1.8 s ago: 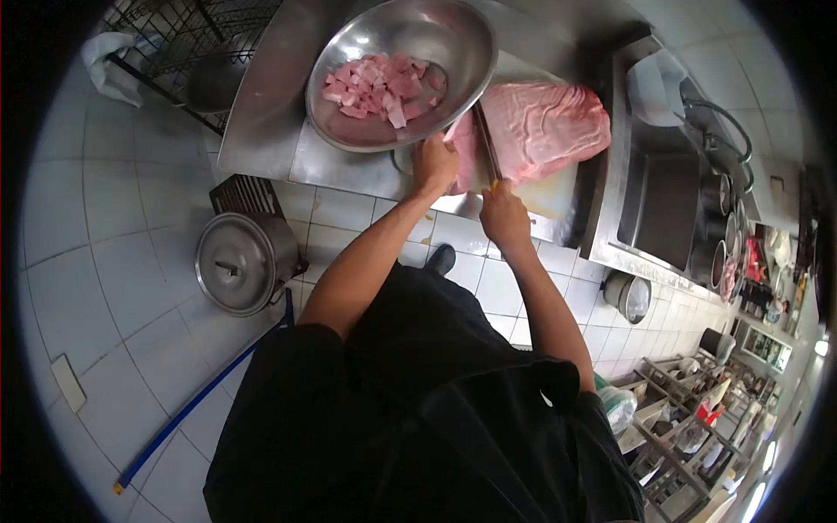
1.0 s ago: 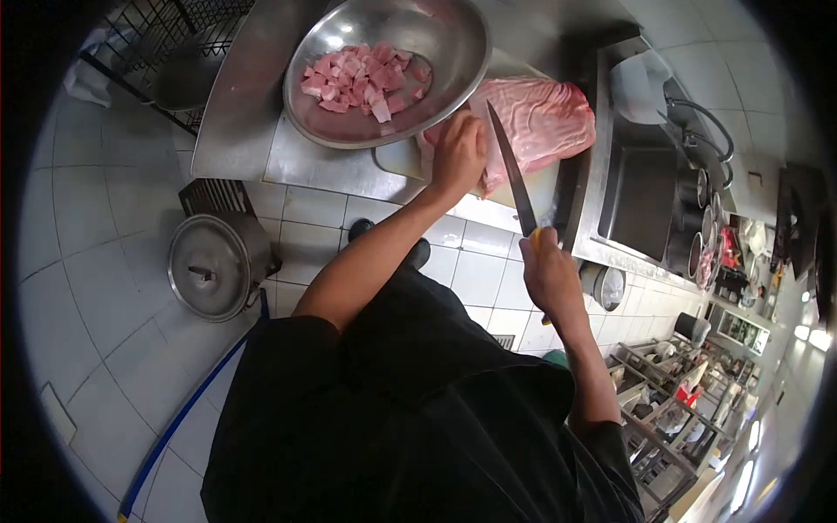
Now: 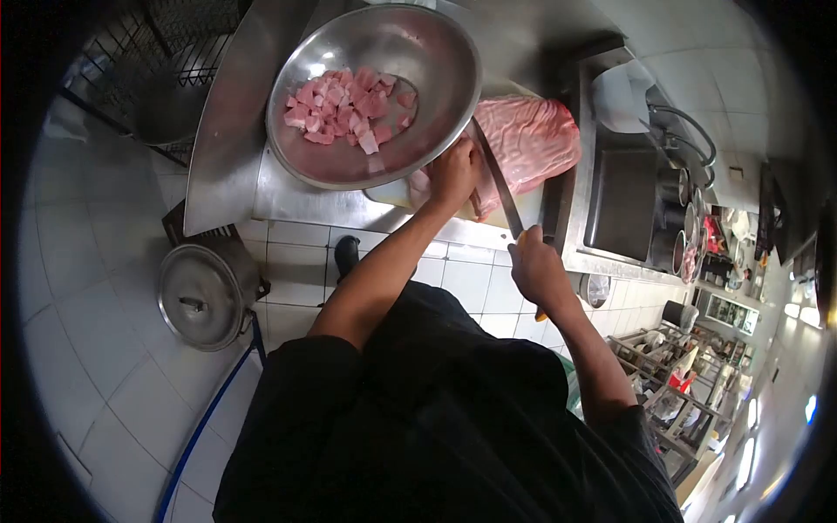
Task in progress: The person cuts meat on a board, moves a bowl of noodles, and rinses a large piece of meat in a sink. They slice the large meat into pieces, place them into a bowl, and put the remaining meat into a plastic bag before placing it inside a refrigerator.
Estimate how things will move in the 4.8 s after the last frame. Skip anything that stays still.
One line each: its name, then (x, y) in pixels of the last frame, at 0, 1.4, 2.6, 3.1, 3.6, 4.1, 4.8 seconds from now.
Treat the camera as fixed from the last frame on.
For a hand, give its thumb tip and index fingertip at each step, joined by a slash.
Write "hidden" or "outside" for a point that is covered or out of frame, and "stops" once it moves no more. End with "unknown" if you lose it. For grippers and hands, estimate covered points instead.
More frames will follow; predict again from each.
long knife with yellow handle: (505, 196) (493, 170) (494, 187) (488, 203) (503, 244) (498, 210) (533, 239)
strip of raw pork: hidden (473, 177) (459, 164) (455, 158) (454, 163) (443, 174) (434, 176)
left hand: (474, 152)/(471, 151) (475, 149)/(472, 149) (468, 148)/(450, 139) (453, 146)/(444, 142) (454, 153)/(442, 145) (451, 168)/(437, 155) (475, 171)/(463, 149)
right hand: (511, 243)/(529, 236) (499, 224)/(512, 221) (498, 235)/(510, 235) (486, 231)/(503, 228) (510, 292)/(525, 292) (505, 264)/(520, 263) (538, 298)/(548, 287)

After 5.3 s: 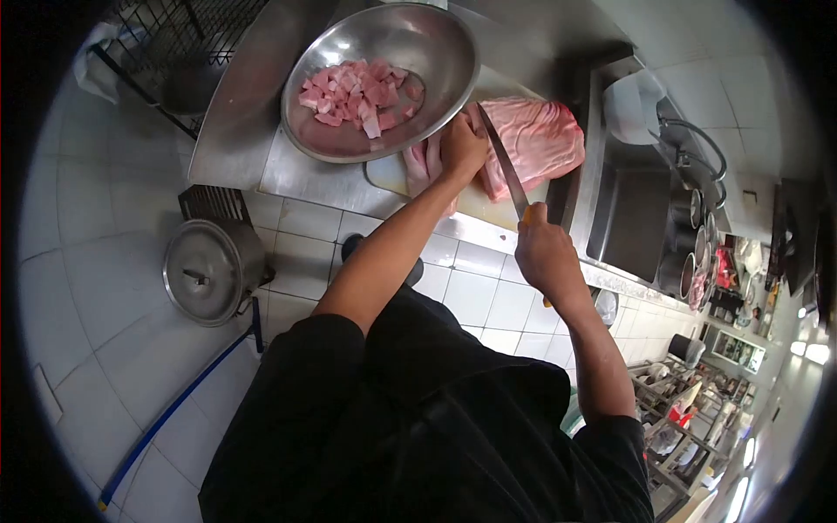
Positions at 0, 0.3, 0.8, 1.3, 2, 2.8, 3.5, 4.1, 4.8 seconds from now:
long knife with yellow handle: (513, 180) (499, 152) (505, 167) (506, 164) (511, 167) (499, 151) (500, 155) (501, 182) (518, 247)
left hand: (483, 128)/(474, 125) (477, 131)/(470, 127) (477, 129)/(468, 127) (480, 127)/(467, 125) (486, 134)/(474, 133) (486, 133)/(467, 134) (489, 146)/(466, 130) (473, 134)/(461, 122) (470, 135)/(454, 105)
right hand: (524, 225)/(536, 220) (509, 193)/(518, 190) (513, 216)/(526, 209) (510, 204)/(523, 194) (518, 211)/(531, 206) (502, 185)/(517, 178) (503, 197)/(518, 195) (501, 213)/(514, 213) (525, 298)/(541, 292)

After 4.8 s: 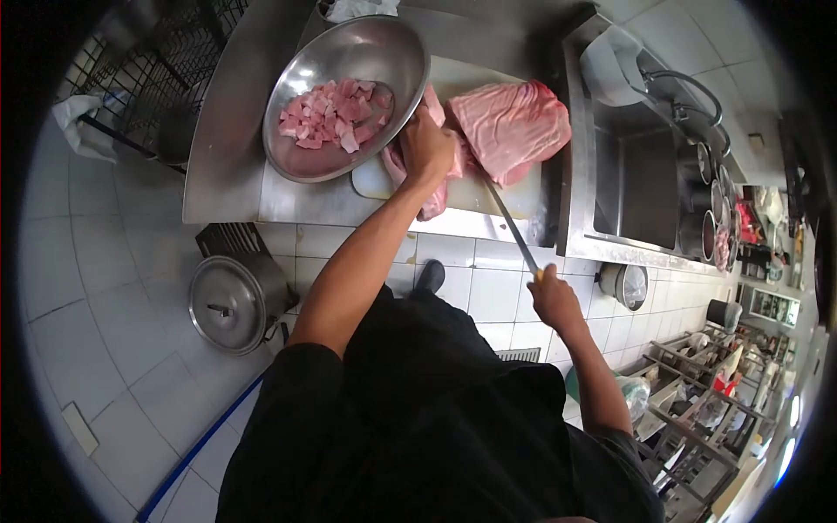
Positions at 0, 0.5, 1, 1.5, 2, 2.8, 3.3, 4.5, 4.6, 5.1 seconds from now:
long knife with yellow handle: (515, 233) (534, 160) (496, 137) (476, 113) (478, 121) (504, 156) (485, 127) (505, 167) (509, 174) (508, 178)
strip of raw pork: (446, 137) (421, 131) stops
left hand: (441, 130)/(420, 105) (472, 122)/(457, 107) (455, 93)/(451, 92) (458, 95)/(446, 92) (459, 102)/(450, 99) (460, 100)/(453, 98) (470, 113)/(445, 102) (456, 119)/(449, 108) (457, 122)/(450, 111) (462, 125)/(457, 109)
right hand: (531, 284)/(547, 276) (552, 216)/(564, 207) (517, 172)/(535, 170) (479, 139)/(491, 138) (487, 153)/(499, 143) (520, 202)/(535, 196) (499, 155)/(514, 152) (516, 201)/(531, 197) (519, 207)/(533, 205) (515, 204)/(529, 200)

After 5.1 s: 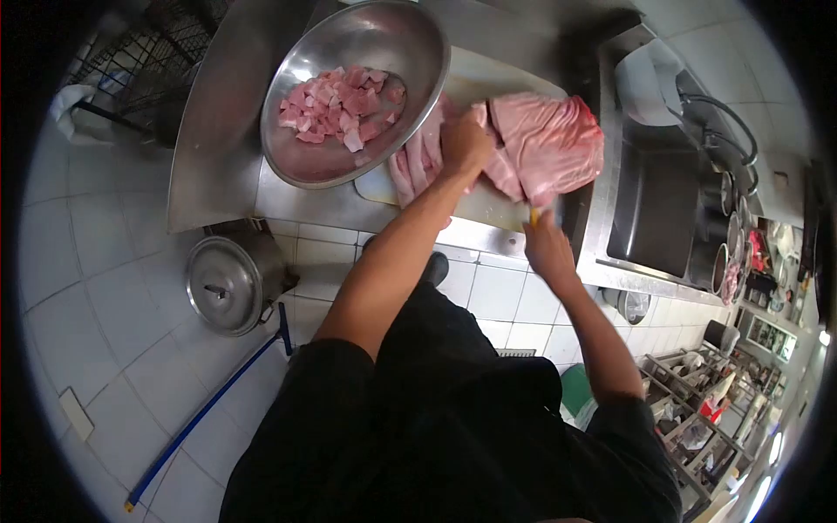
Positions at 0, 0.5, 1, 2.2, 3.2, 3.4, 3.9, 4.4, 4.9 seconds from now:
long knife with yellow handle: (524, 194) (528, 215) (546, 272) (518, 220) (538, 176) (532, 166) (513, 114) (526, 150) (528, 158)
strip of raw pork: (496, 160) (478, 158) (494, 156) (493, 162) (460, 152) stops
left hand: (480, 130)/(477, 111) (456, 141)/(439, 116) (475, 143)/(477, 117) (480, 140)/(486, 115) (491, 100)/(489, 87) (488, 105)/(488, 92) (490, 104)/(487, 96) (494, 109)/(488, 101) (496, 107)/(492, 102)
right hand: (528, 224)/(543, 220) (525, 246)/(544, 242) (553, 328)/(568, 327) (523, 270)/(537, 264) (553, 229)/(568, 221) (547, 223)/(560, 216) (522, 158)/(536, 147) (535, 200)/(550, 190) (538, 212)/(554, 197)

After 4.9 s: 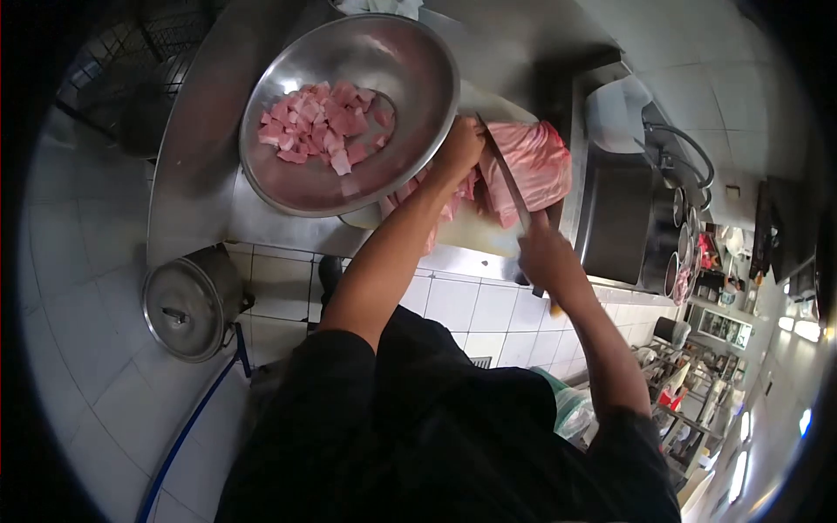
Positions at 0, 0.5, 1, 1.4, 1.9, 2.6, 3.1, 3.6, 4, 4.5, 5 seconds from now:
long knife with yellow handle: (514, 191) (514, 203) (525, 229) (517, 209) (508, 186) (514, 225) (516, 230) (514, 227) (501, 171) (515, 281) (483, 177)
strip of raw pork: hidden hidden (494, 184) (492, 184) (488, 170) (479, 172) (480, 176) (479, 169) (478, 163) (454, 179) (446, 180)
left hand: (482, 137)/(476, 131) (484, 137)/(476, 129) (477, 139)/(472, 134) (474, 135)/(469, 128) (470, 141)/(463, 133) (492, 196)/(479, 193) (482, 191)/(480, 187) (478, 194)/(477, 189) (471, 194)/(472, 190) (439, 200)/(447, 186) (424, 216)/(425, 202)
right hand: (523, 242)/(537, 227) (523, 251)/(536, 240) (534, 277)/(547, 269) (528, 253)/(540, 245) (514, 221)/(527, 212) (523, 262)/(531, 256) (520, 258)/(531, 253) (519, 258)/(532, 248) (502, 208)/(514, 201) (523, 335)/(536, 327) (489, 225)/(501, 217)

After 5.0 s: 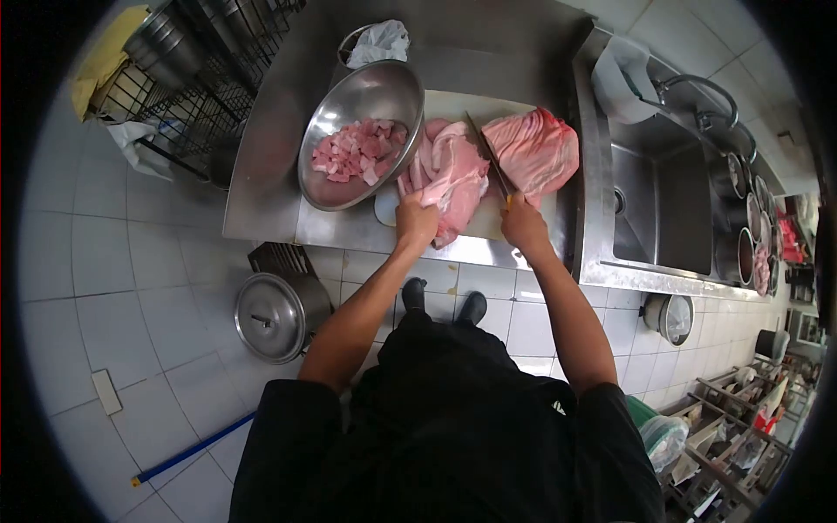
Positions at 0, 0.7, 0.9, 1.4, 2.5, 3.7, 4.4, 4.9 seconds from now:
long knife with yellow handle: (498, 173) (496, 192) (497, 199) (496, 196) (496, 196) (496, 196) hidden hidden
strip of raw pork: (454, 177) (460, 161) stops
translucent plastic bag: hidden hidden hidden hidden (146, 168) (147, 244) (482, 222) (625, 300)
left hand: (431, 205)/(434, 195) (462, 194)/(455, 188) (464, 239)/(463, 238) (174, 214)/(171, 205) (145, 174)/(146, 183) (159, 263)/(158, 266) (376, 247)/(351, 201) (600, 258)/(601, 248)
right hand: (505, 212)/(518, 204) (502, 236)/(512, 210) (502, 234)/(507, 212) (523, 202)/(524, 187) (509, 176)/(521, 173) (186, 209)/(199, 204) (548, 217)/(537, 215) (681, 260)/(669, 264)

